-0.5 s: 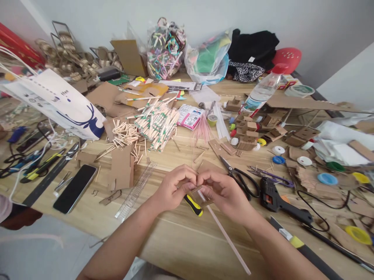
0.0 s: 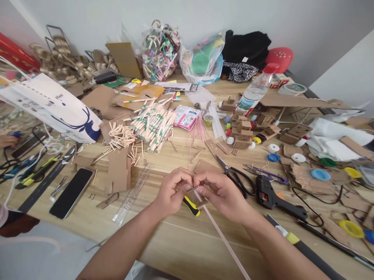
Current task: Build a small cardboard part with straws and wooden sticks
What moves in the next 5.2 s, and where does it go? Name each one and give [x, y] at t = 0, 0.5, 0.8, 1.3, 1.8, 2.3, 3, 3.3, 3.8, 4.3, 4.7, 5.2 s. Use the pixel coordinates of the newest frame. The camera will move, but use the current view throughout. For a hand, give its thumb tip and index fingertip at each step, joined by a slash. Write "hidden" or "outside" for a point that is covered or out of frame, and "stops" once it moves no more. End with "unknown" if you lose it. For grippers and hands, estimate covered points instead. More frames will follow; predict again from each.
small folded cardboard piece: [198, 198] [198, 197] [198, 198] [197, 198] [188, 211] [201, 199] [195, 184] [189, 182] [190, 184] [188, 182] [180, 173] [184, 172]
pink plastic straw: [220, 232] [217, 229] [219, 229] [219, 231] [202, 239] [226, 228] [198, 219] [184, 212] [188, 207] [187, 208] [185, 202] [192, 185]
left hand: [194, 185]/[192, 190] [193, 184]/[191, 189] [194, 185]/[192, 190] [190, 184]/[191, 189] [181, 174]/[184, 179] [194, 184]/[196, 189] [194, 176]/[192, 174] [188, 171]/[187, 172] [187, 173]/[190, 176] [185, 169]/[186, 172] [177, 163]/[176, 164] [181, 166]/[184, 165]
right hand: [190, 185]/[196, 193] [190, 185]/[195, 191] [190, 184]/[197, 193] [192, 185]/[195, 192] [185, 193]/[185, 203] [188, 190]/[195, 188] [194, 179]/[197, 179] [194, 178]/[196, 175] [188, 183]/[188, 190] [192, 180]/[196, 189] [174, 196]/[180, 205] [185, 183]/[183, 197]

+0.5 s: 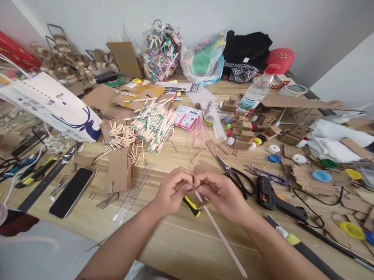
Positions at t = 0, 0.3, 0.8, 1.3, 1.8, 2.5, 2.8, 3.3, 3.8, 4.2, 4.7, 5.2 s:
small folded cardboard piece: [199, 198] [199, 198] [198, 198] [189, 211] [202, 199] [196, 184] [189, 182] [190, 184] [189, 182] [181, 173] [185, 172] [189, 175]
pink plastic straw: [218, 229] [220, 230] [220, 232] [203, 239] [227, 229] [199, 220] [185, 212] [189, 207] [188, 209] [186, 202] [193, 186] [194, 177]
left hand: [194, 185]/[192, 190] [195, 185]/[193, 191] [191, 184]/[192, 190] [182, 174]/[185, 179] [195, 184]/[197, 189] [195, 176]/[192, 175] [189, 171]/[188, 172] [188, 173]/[191, 177] [186, 169]/[187, 173] [178, 163]/[177, 165] [182, 166]/[184, 165] [178, 170]/[189, 165]
right hand: [190, 186]/[196, 191] [191, 184]/[197, 193] [193, 186]/[196, 192] [186, 193]/[185, 203] [189, 190]/[196, 188] [195, 179]/[197, 179] [195, 178]/[197, 175] [188, 183]/[189, 190] [192, 180]/[197, 189] [175, 196]/[180, 205] [186, 184]/[184, 197] [190, 181]/[195, 196]

